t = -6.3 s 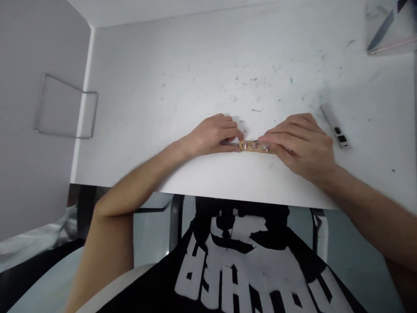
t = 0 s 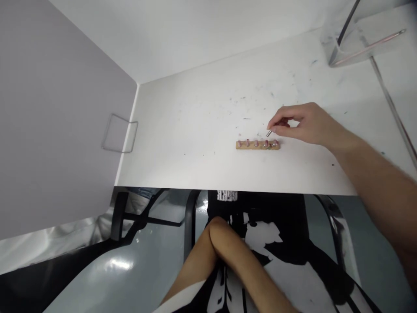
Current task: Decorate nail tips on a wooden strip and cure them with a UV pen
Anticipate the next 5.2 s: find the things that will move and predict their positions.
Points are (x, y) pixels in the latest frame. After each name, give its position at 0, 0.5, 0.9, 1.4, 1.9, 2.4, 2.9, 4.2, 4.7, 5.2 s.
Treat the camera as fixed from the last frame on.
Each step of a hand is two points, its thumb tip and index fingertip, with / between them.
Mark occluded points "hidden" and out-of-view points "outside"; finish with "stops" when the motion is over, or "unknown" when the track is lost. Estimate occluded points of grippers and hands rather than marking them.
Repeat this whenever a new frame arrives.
right hand: (269, 130)/(271, 132) (269, 131)/(271, 133) (270, 129)/(272, 131) (270, 132)/(271, 133) (273, 133)/(273, 135) (275, 133)/(274, 134) (273, 135)/(272, 136) (270, 140)/(271, 141) (270, 137)/(270, 139) (271, 134)/(273, 136)

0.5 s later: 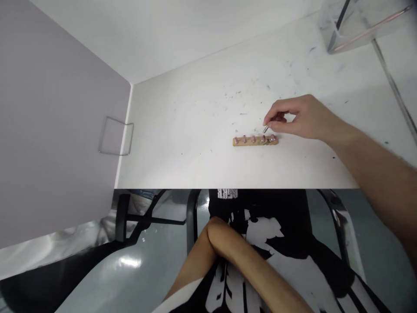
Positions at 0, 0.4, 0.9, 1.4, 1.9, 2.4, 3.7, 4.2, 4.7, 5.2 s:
right hand: (266, 126)/(268, 129) (267, 124)/(269, 125) (267, 127)/(268, 128) (270, 128)/(270, 130) (272, 128)/(271, 129) (270, 130)/(270, 131) (267, 136)/(268, 137) (267, 133)/(268, 135) stops

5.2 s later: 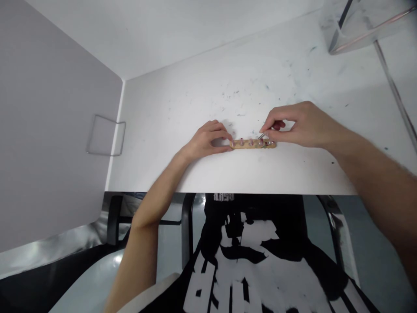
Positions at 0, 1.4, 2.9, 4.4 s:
small silver metal rod tool: (262, 136) (266, 136) (271, 136) (276, 121)
right hand: (265, 135)/(266, 138) (269, 139)/(269, 139) (272, 135)/(276, 135) (280, 119)/(280, 120)

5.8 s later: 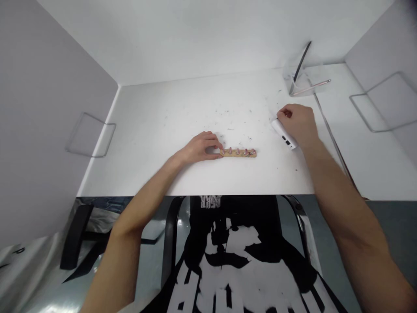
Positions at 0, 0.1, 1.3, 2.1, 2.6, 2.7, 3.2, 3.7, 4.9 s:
white UV curing pen: (284, 134) (284, 134) (294, 106) (273, 125) (274, 126) stops
right hand: (280, 114)/(279, 118) (283, 113)/(283, 118) (285, 122)/(292, 112) (263, 140)/(267, 127) (262, 144)/(269, 125) (263, 145)/(269, 126) (262, 148)/(298, 115) (261, 154)/(294, 117) (262, 153)/(291, 120)

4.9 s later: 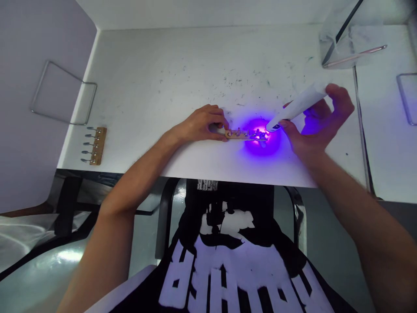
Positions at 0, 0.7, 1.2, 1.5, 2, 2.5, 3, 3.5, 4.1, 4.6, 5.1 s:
right hand: (276, 137)/(329, 94) (275, 137)/(328, 94) (275, 137)/(327, 94) (270, 140)/(329, 95) (268, 143)/(329, 96) (270, 140)/(329, 93) (270, 141)/(328, 95) (272, 141)/(327, 96) (272, 143)/(330, 95) (271, 142)/(328, 94) (270, 139)/(328, 94)

